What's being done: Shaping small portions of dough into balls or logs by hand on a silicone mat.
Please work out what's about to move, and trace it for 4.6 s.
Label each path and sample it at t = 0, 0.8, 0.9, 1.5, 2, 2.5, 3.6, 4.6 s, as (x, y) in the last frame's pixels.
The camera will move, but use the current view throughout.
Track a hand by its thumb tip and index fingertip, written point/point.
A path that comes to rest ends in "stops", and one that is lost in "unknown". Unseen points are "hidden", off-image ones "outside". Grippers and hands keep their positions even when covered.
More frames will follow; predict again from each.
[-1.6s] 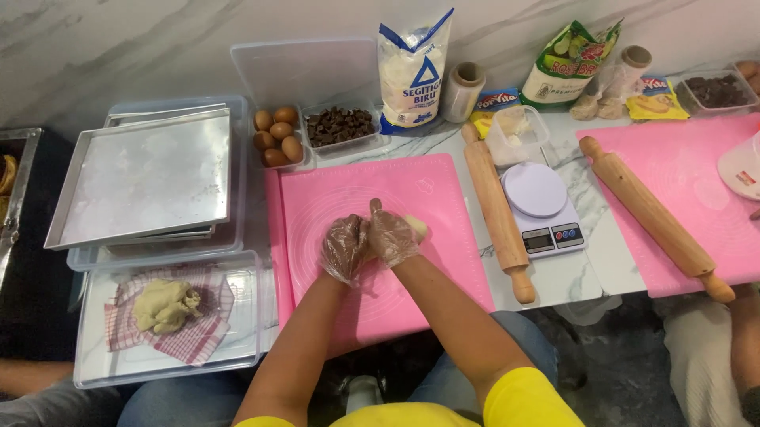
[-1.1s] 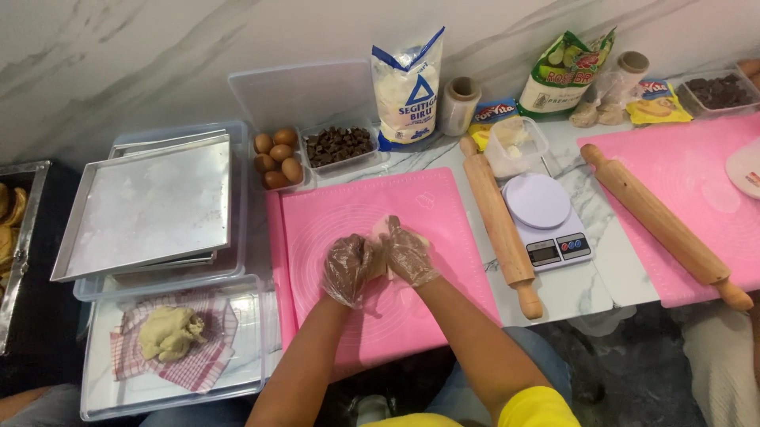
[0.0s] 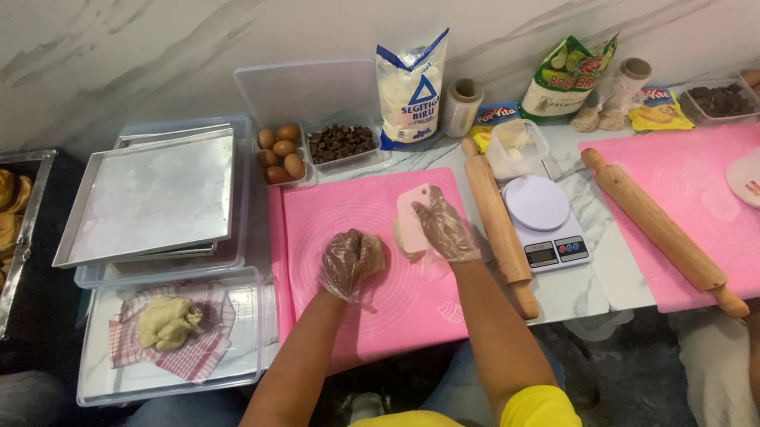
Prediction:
pale pink dough scraper: (414, 217) (379, 241) (377, 240) hidden hidden hidden hidden (379, 247)
left hand: (374, 246)/(364, 230) (366, 245)/(364, 248) (366, 241)/(364, 246) (354, 236)/(356, 251) (355, 227)/(353, 231) (346, 231)/(347, 230) (341, 223)/(344, 221) (339, 223)/(343, 221)
right hand: (411, 205)/(414, 196) (372, 234)/(388, 240) (368, 231)/(385, 240) (358, 241)/(365, 230) (367, 233)/(374, 227) (356, 234)/(365, 216) (355, 237)/(361, 243) (374, 244)/(386, 226)

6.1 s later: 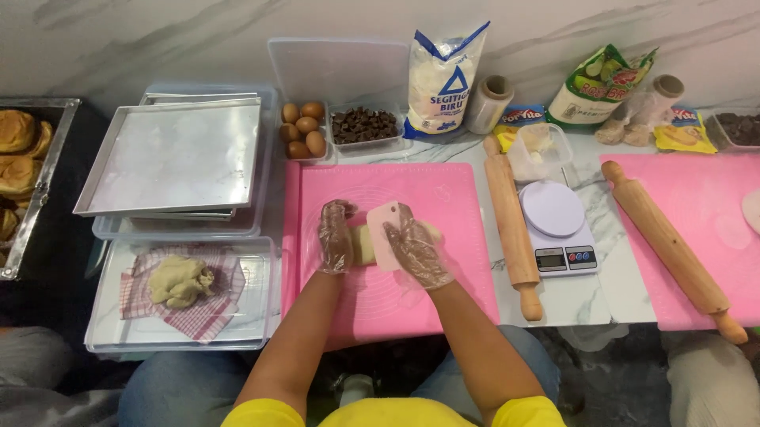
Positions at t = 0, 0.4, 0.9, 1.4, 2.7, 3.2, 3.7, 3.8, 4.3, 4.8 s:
pale pink dough scraper: (386, 234) (368, 240) hidden hidden hidden hidden (356, 220) (356, 221) (363, 231) (418, 222)
left hand: (336, 207)/(348, 204) (333, 205)/(344, 196) (331, 208)/(339, 198) (337, 205)/(339, 197) (344, 204)/(352, 198) (348, 207)/(357, 202) (340, 207)/(358, 205) (340, 206)/(358, 204) (342, 204)/(357, 203) (370, 213)/(373, 208)
right hand: (382, 227)/(395, 210) (378, 231)/(385, 233) (359, 220)/(364, 233) (344, 231)/(357, 211) (342, 208)/(356, 227) (356, 217)/(362, 226) (352, 242)/(360, 216) (353, 236)/(360, 215) (361, 221)/(369, 214) (409, 201)/(430, 197)

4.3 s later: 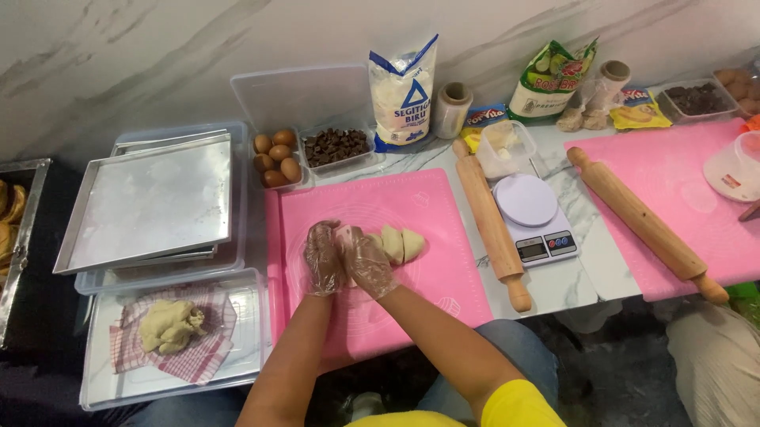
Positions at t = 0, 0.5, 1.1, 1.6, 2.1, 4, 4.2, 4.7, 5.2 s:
pale pink dough scraper: (342, 246) (387, 229) (422, 214) (443, 227) stops
pale dough portion: (413, 244) (413, 244) (413, 244) (413, 244) (407, 245) (379, 245) (377, 248) (358, 236) (371, 251)
left hand: (319, 222)/(334, 219) (348, 227)/(350, 222) (367, 237)/(369, 227) (403, 267)/(388, 226) (391, 265)/(381, 245) (369, 242)/(378, 235) (385, 261)/(376, 251) (366, 255)/(357, 239) (372, 263)/(365, 261)
right hand: (342, 236)/(350, 228) (381, 210)/(404, 203) (414, 206)/(431, 194) (444, 224)/(451, 198) (396, 264)/(390, 229) (395, 231)/(395, 239) (377, 236)/(383, 241) (382, 230)/(371, 205) (370, 241)/(372, 232)

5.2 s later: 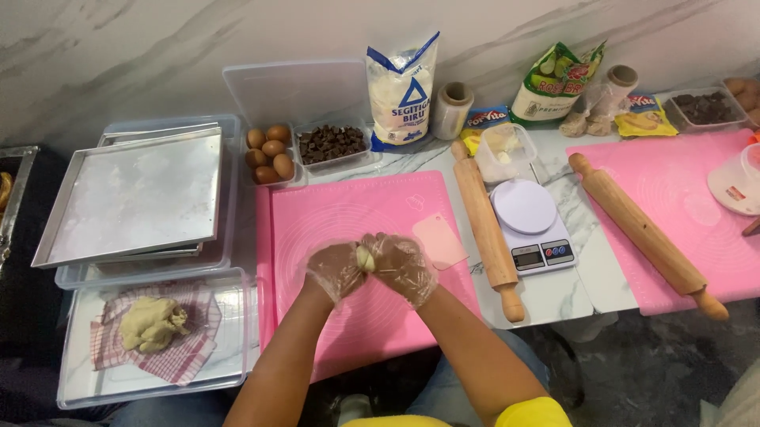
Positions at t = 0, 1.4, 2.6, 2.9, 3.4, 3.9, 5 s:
pale dough portion: (365, 259) (374, 247) (368, 246) (368, 249) (352, 244) (367, 245) (377, 257)
left hand: (365, 271)/(358, 267) (365, 257)/(362, 266) (367, 271)/(359, 255) (360, 254)/(364, 237) (369, 253)/(364, 227) (403, 253)/(385, 223) (374, 255)/(373, 245)
right hand: (364, 248)/(366, 238) (374, 253)/(376, 254) (366, 252)/(371, 247) (370, 253)/(362, 251) (367, 253)/(376, 214) (386, 254)/(381, 207) (356, 257)/(368, 251)

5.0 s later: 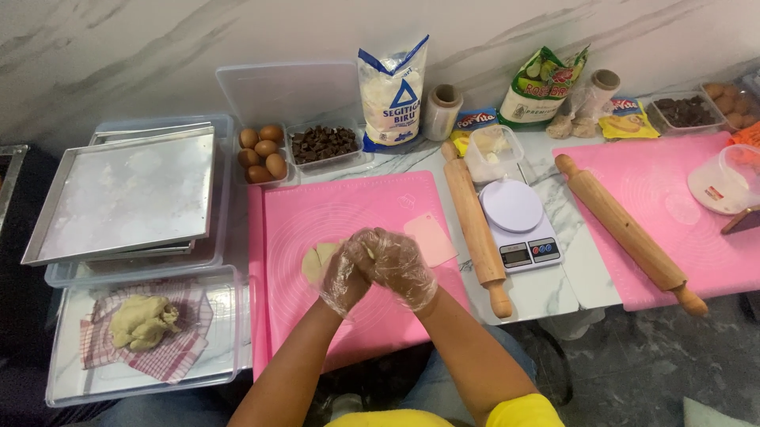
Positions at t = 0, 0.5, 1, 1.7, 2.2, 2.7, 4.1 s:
pale dough portion: (369, 253) (361, 258) (368, 264) (356, 271) (364, 284) (364, 262) (358, 259)
left hand: (367, 252)/(366, 242) (382, 280)/(375, 270) (386, 290)/(381, 283) (362, 276)/(365, 282) (372, 300)/(370, 301) (379, 267)/(364, 244) (356, 254)/(360, 254)
right hand: (349, 253)/(361, 247) (356, 253)/(355, 225) (341, 267)/(358, 266) (358, 285)/(355, 251) (355, 288)/(358, 278) (361, 234)/(368, 244) (354, 243)/(360, 247)

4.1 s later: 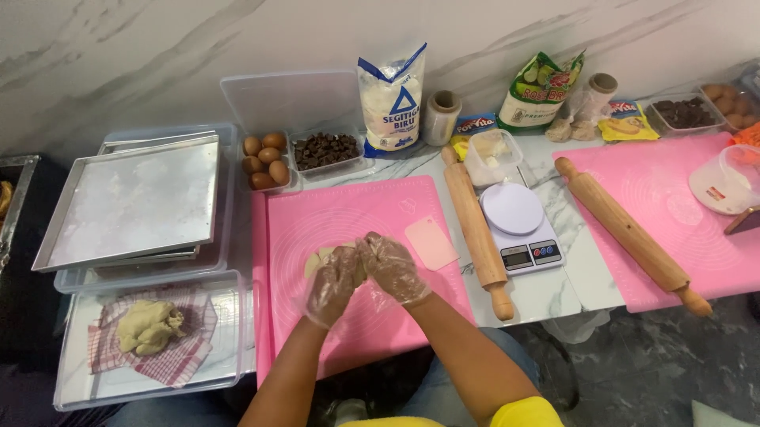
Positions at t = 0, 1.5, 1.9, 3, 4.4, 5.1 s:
pale dough portion: (360, 263) (379, 258) (352, 252) (354, 258) (344, 269) (347, 271)
left hand: (358, 258)/(361, 258) (383, 273)/(382, 266) (373, 270)/(366, 260) (358, 266)/(358, 255) (376, 288)/(356, 245) (375, 270)/(353, 238)
right hand: (356, 248)/(361, 251) (402, 206)/(391, 204) (437, 202)/(421, 188) (376, 229)/(358, 221) (380, 229)/(368, 215) (333, 289)/(330, 244)

